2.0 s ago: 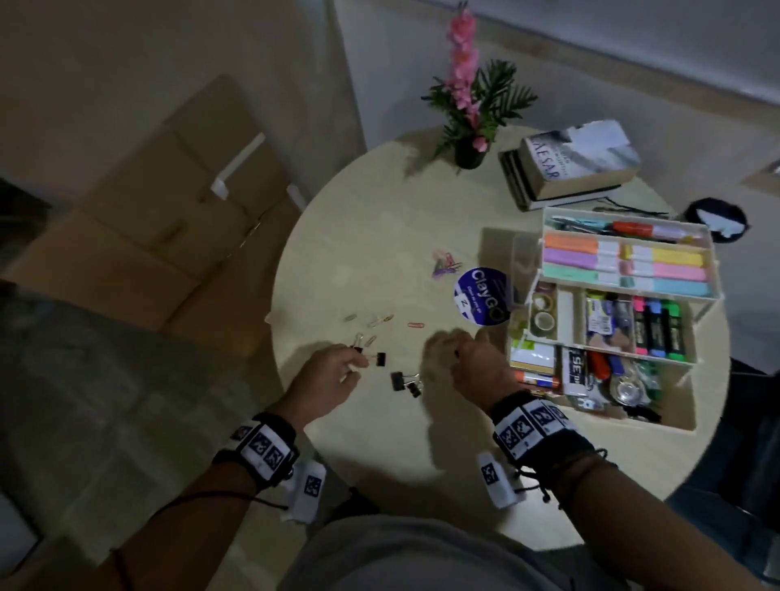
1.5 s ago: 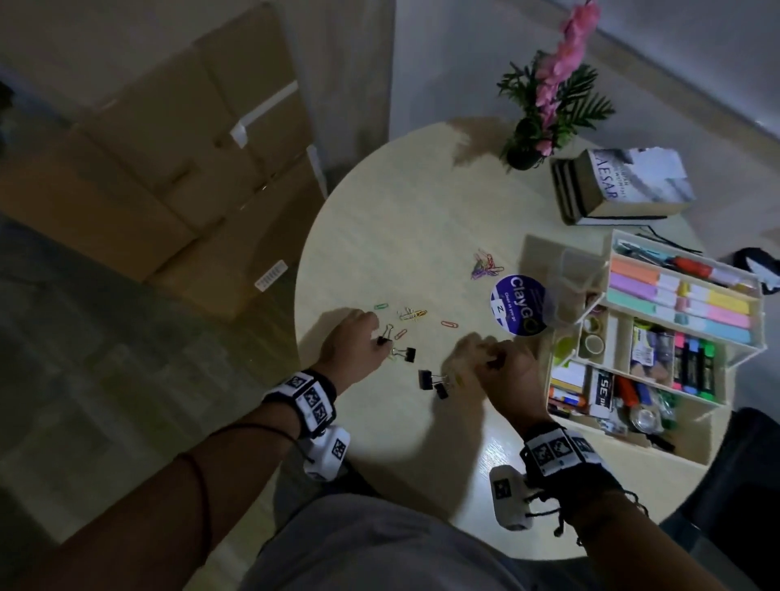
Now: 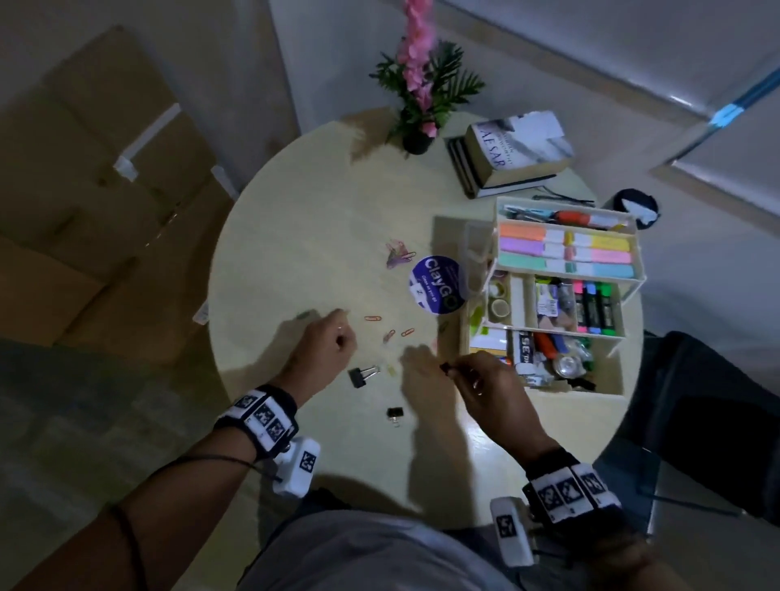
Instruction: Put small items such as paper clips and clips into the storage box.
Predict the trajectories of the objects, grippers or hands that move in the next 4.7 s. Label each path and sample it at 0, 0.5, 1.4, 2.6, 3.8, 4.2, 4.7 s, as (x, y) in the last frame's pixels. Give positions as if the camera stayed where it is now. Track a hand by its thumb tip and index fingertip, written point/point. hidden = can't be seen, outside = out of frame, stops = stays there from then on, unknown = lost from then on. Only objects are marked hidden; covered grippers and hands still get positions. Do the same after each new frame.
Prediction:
large black binder clip: (358, 378) (358, 378) (358, 378) (361, 370) (555, 368) hidden hidden
small black binder clip: (395, 414) hidden hidden hidden (634, 397) hidden hidden
left hand: (346, 339)/(346, 339) (491, 351)/(511, 360) (612, 392)/(625, 382) (357, 380)/(351, 371) (571, 372)/(567, 375) (582, 386)/(577, 385) (395, 351)/(406, 340)
right hand: (453, 373)/(450, 372) (600, 384)/(595, 388) (631, 402)/(628, 392) (396, 402)/(399, 397) (612, 395)/(607, 394) (620, 412)/(615, 405) (498, 367)/(487, 364)

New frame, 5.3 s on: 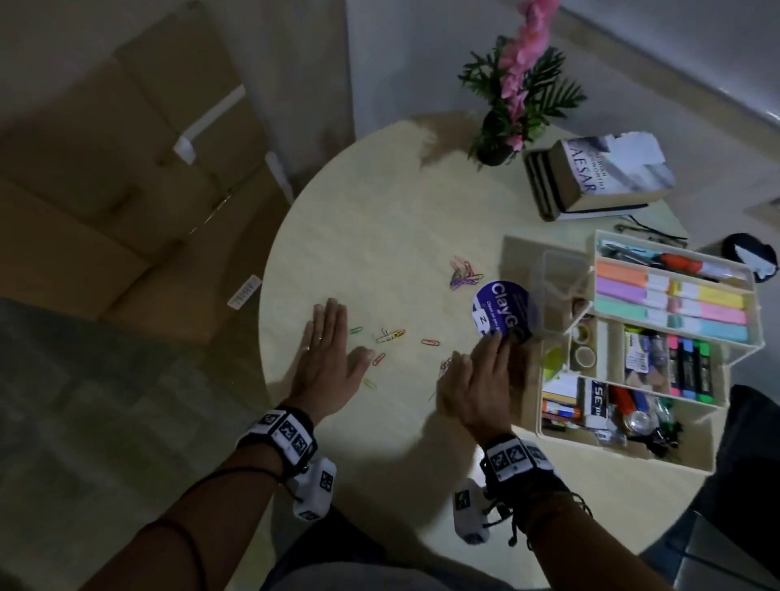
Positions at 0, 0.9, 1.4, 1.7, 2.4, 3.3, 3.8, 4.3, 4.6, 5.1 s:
bunch of colorful paper clips: (464, 274) (440, 340) (425, 380) (420, 368) (454, 376) (612, 338) (605, 346) stops
yellow paper clips: (391, 335) (400, 360) (401, 359) (401, 355) (403, 346) (542, 356) (584, 347) hidden hidden hidden
left hand: (372, 353)/(341, 306) (395, 392)/(390, 342) (398, 395)/(392, 347) (400, 387)/(405, 356) (403, 353)/(409, 348) (556, 368)/(561, 358) (609, 357)/(608, 348) (628, 360)/(619, 352) (567, 362)/(573, 347) (379, 401)/(369, 352)
right hand: (458, 366)/(483, 344) (429, 317)/(437, 287) (435, 393)/(449, 348) (423, 380)/(418, 357) (458, 382)/(467, 396) (633, 354)/(630, 356) (632, 372)/(629, 388) (662, 421)/(654, 420) (626, 417)/(616, 413) (483, 447)/(470, 413)

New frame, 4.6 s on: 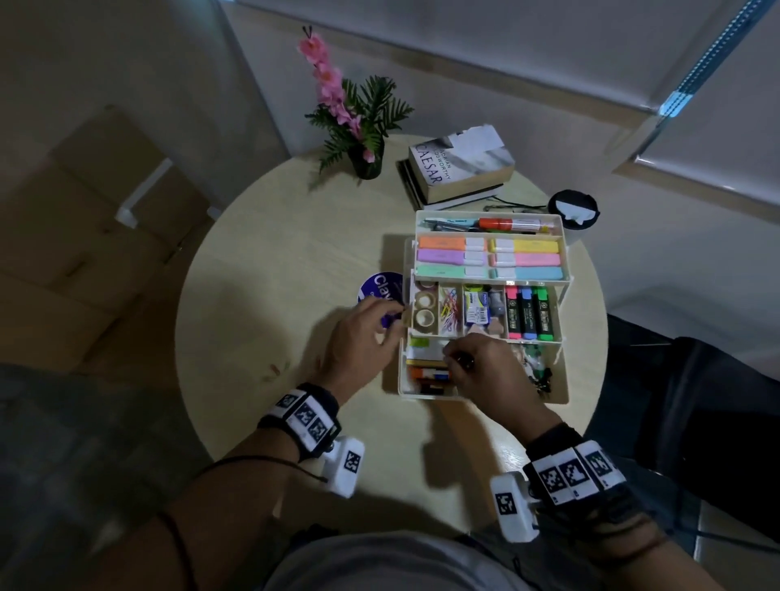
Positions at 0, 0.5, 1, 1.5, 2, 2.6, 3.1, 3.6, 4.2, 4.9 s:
few red and pink paper clips: (331, 376) (331, 376) (317, 365) (323, 371) (333, 368) hidden hidden hidden hidden hidden
pink paper clip: (337, 419) (337, 419) (337, 419) (337, 419) (337, 419) (337, 419) (337, 419) (337, 419) (337, 419) (336, 361)
left hand: (397, 322)/(401, 309) (277, 392)/(266, 351) (290, 368)/(303, 348) (291, 363)/(292, 363) (290, 362)/(286, 365) (377, 328)/(370, 335) (457, 301)/(449, 318) (435, 312)/(433, 309) (298, 383)/(309, 345) (329, 353)/(319, 354)
right hand: (451, 360)/(443, 359) (358, 415)/(351, 389) (307, 370)/(316, 365) (321, 387)/(315, 380) (331, 376)/(329, 376) (447, 320)/(443, 327) (465, 330)/(455, 309) (461, 340)/(450, 331) (340, 421)/(331, 377) (340, 382)/(335, 379)

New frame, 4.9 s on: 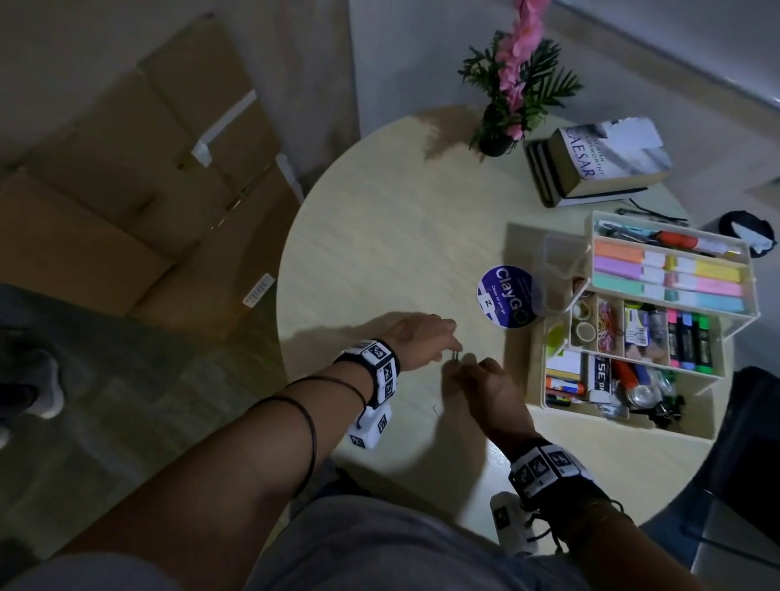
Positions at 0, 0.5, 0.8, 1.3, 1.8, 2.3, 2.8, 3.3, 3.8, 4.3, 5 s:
left hand: (457, 349)/(444, 348) (453, 368)/(446, 365) (441, 362)/(441, 358) (440, 360)/(434, 348) (436, 347)/(434, 352) (612, 328)/(606, 348) (572, 330)/(569, 329) (394, 361)/(411, 340) (409, 358)/(405, 358) (430, 379)/(436, 364) (455, 380)/(448, 381)
right hand: (464, 381)/(457, 376) (454, 390)/(446, 381) (462, 397)/(451, 390) (470, 394)/(480, 395) (570, 365)/(571, 372) (628, 351)/(621, 359) (590, 394)/(586, 396) (490, 405)/(475, 390) (489, 400)/(480, 387) (485, 399)/(479, 387) (473, 401)/(472, 397)

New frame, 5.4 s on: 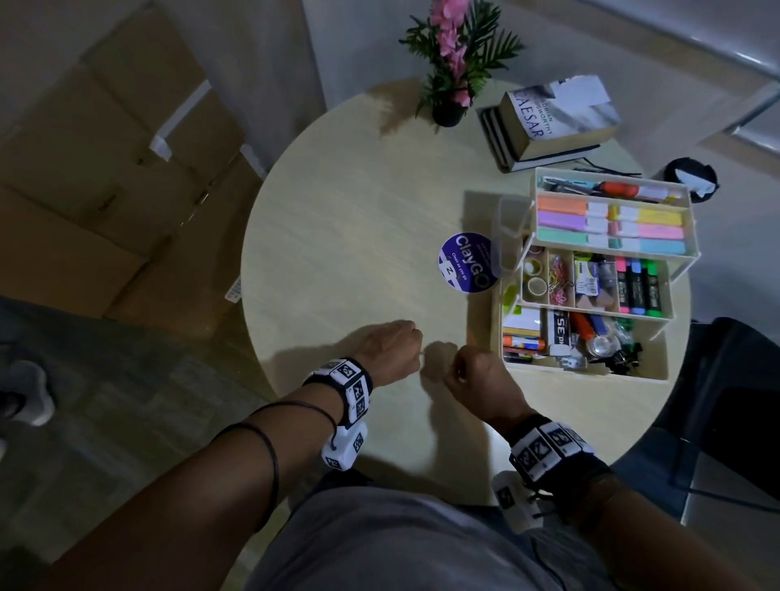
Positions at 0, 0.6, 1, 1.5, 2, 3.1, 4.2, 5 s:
tiered plastic storage box: (597, 275) (597, 275) (597, 275) (597, 275) (595, 277) (616, 324) (601, 335) (595, 329)
left hand: (419, 349)/(414, 345) (568, 283)/(564, 287) (563, 283)/(553, 298) (501, 199)/(494, 210) (508, 214)/(511, 210) (563, 301)/(576, 251) (524, 380)/(552, 346) (528, 371)/(546, 342)
right hand: (450, 375)/(459, 377) (570, 302)/(578, 318) (603, 290)/(601, 302) (706, 227)/(701, 228) (709, 236)/(693, 238) (686, 348)/(675, 348) (601, 382)/(574, 385) (589, 390)/(625, 380)

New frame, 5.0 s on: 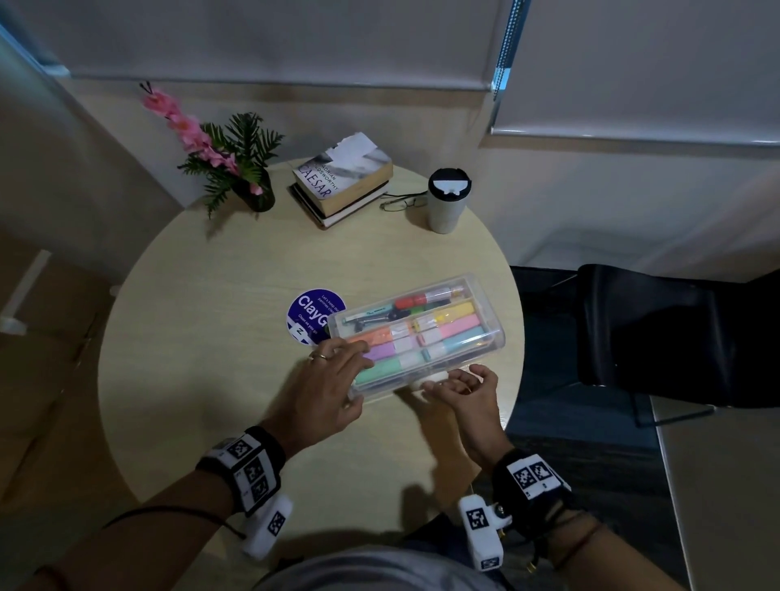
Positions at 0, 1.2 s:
tiered plastic storage box: (416, 335) (313, 242)
left hand: (363, 398)/(369, 366) (262, 247)/(267, 245)
right hand: (428, 390)/(465, 366) (374, 237)/(372, 250)

